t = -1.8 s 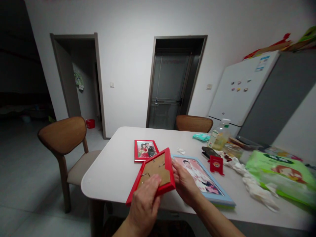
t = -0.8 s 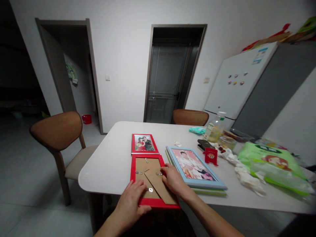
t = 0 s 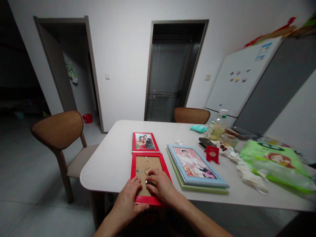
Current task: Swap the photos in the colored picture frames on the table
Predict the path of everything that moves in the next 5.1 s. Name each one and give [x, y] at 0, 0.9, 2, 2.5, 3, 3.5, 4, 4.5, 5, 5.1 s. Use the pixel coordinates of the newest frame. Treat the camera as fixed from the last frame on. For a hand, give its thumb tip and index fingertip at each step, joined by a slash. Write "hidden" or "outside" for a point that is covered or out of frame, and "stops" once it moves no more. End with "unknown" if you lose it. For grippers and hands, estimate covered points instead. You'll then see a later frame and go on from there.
brown frame backing board: [150, 176] [147, 176] [149, 175] [141, 169] [114, 171] [109, 171] stops
purple wedding photo: hidden hidden hidden hidden [151, 176] [151, 171] [150, 170] [132, 166] [131, 174] [131, 174]
left hand: [146, 207]/[143, 187] [146, 209]/[143, 193] [143, 202]/[141, 178] [133, 174]/[130, 165] [105, 172]/[105, 165] [153, 191]/[152, 172] [161, 190]/[163, 173] [127, 175]/[125, 159] [118, 187]/[116, 174] [118, 187]/[117, 175]
right hand: [148, 186]/[145, 183] [147, 161]/[146, 161] [152, 177]/[149, 166] [147, 170]/[145, 162] [164, 172]/[162, 165] [164, 166]/[165, 153] [163, 163]/[163, 152] [164, 166]/[163, 157] [165, 168]/[163, 165] [165, 168]/[163, 166]

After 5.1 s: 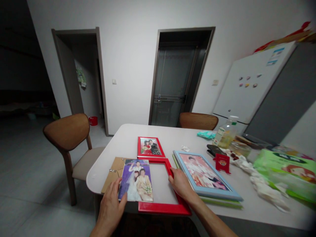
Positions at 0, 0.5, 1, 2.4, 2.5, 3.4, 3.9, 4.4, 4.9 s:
brown frame backing board: [116, 173] [116, 173] [116, 173] [116, 173] [116, 173] [132, 172] [161, 182] [159, 182] [158, 182]
purple wedding photo: [136, 179] [136, 179] [139, 164] [158, 181] [157, 182] [161, 175] hidden hidden hidden
left hand: [124, 192]/[123, 179] [135, 198]/[137, 182] [138, 182]/[143, 167] [143, 203]/[144, 185] [135, 202]/[137, 184] [132, 192]/[132, 175] [155, 203]/[156, 189] [154, 210]/[152, 191] [152, 213]/[151, 191]
right hand: [172, 175]/[170, 172] [157, 177]/[154, 167] [146, 163]/[149, 152] [166, 171]/[168, 171] [166, 171]/[166, 171] [145, 189]/[140, 172] [174, 200]/[167, 186] [168, 195]/[163, 185] [167, 179]/[165, 179]

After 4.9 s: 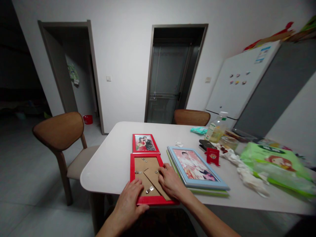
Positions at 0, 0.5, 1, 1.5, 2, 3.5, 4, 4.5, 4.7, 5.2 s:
red picture frame: [150, 177] [149, 177] [149, 177] [148, 176] [148, 177] [149, 177] [148, 177] [148, 178] [149, 177] [150, 157]
brown frame backing board: [149, 176] [148, 175] [149, 175] [148, 175] [148, 175] [148, 176] [148, 177] [147, 176] [148, 176] [148, 153]
left hand: [146, 207]/[145, 187] [147, 207]/[144, 186] [146, 206]/[144, 185] [146, 208]/[145, 187] [146, 209]/[145, 189] [146, 209]/[145, 190] [147, 210]/[144, 190] [143, 210]/[142, 189] [151, 209]/[150, 191] [152, 177]/[152, 171]
right hand: [161, 174]/[159, 174] [155, 189]/[149, 184] [152, 186]/[144, 182] [139, 174]/[137, 175] [137, 172]/[136, 174] [139, 172]/[137, 174] [143, 161]/[142, 163] [145, 155]/[146, 157] [151, 155]/[150, 157] [159, 164]/[155, 163]

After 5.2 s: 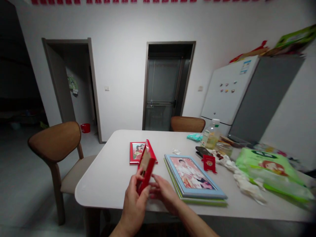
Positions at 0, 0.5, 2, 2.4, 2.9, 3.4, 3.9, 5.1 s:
red picture frame: [146, 167] [182, 165] [192, 174] stops
purple wedding photo: hidden [181, 164] [192, 174] stops
smaller red picture frame: [141, 151] [141, 151] [142, 180] [133, 160] [132, 173] [141, 178] [143, 179] [142, 180]
smaller brown frame backing board: hidden hidden hidden hidden [132, 172] [140, 177] [142, 178] [141, 180]
couple photo with red dress: [140, 151] [140, 151] [142, 178] hidden hidden hidden hidden hidden
left hand: [148, 188]/[148, 181] [169, 177]/[163, 167] [151, 205]/[155, 198] [133, 181]/[129, 167] [122, 189]/[117, 177] [131, 201]/[132, 187] [135, 203]/[136, 191] [134, 206]/[136, 188]
right hand: [156, 173]/[152, 173] [192, 164]/[189, 157] [157, 175]/[156, 167] [152, 171]/[150, 166] [139, 187]/[137, 180] [146, 191]/[141, 188] [144, 181]/[140, 178] [133, 174]/[132, 175]

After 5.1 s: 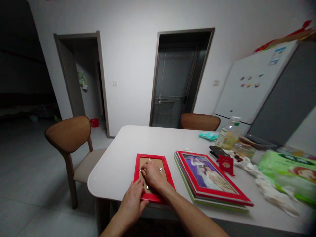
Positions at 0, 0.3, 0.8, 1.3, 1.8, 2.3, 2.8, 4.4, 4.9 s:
smaller red picture frame: [153, 176] [153, 177] [155, 178] [155, 179] [157, 179] [156, 178] [157, 175] [159, 179] [159, 179]
smaller brown frame backing board: [152, 176] [151, 176] [154, 177] [154, 176] [139, 171] [121, 173] [117, 175] stops
couple photo with red dress: hidden hidden hidden hidden hidden [156, 177] [155, 170] [134, 174] [146, 169]
left hand: [145, 201]/[146, 183] [145, 201]/[146, 184] [146, 202]/[148, 186] [146, 203]/[147, 183] [129, 173]/[128, 166] [112, 175]/[111, 167] [162, 191]/[160, 171] [132, 195]/[138, 178] [139, 175]/[138, 167]
right hand: [142, 169]/[142, 170] [147, 164]/[147, 163] [150, 166]/[149, 161] [158, 178]/[155, 168] [148, 171]/[147, 164] [170, 175]/[168, 167] [167, 167]/[169, 153] [143, 172]/[143, 162] [153, 168]/[151, 163]

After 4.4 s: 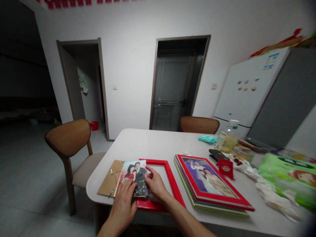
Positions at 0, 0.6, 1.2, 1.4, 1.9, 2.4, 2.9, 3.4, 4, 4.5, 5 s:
smaller brown frame backing board: [114, 178] [114, 178] [114, 178] [114, 178] [114, 178] [117, 179] [124, 179] [159, 182] [157, 182] [156, 182] [154, 183]
couple photo with red dress: [133, 178] [146, 173] [160, 180] [159, 178] [157, 182] [159, 181] [159, 181] hidden hidden hidden hidden
left hand: [131, 200]/[138, 183] [138, 180]/[138, 172] unknown
right hand: [143, 177]/[143, 166] [153, 173]/[150, 167] [168, 173]/[170, 163] [166, 172]/[165, 163] [163, 173]/[165, 167] [116, 204]/[119, 186] [134, 193]/[130, 176] [174, 191]/[166, 182] [166, 193]/[162, 187] [164, 178]/[162, 176] [164, 186]/[159, 183]

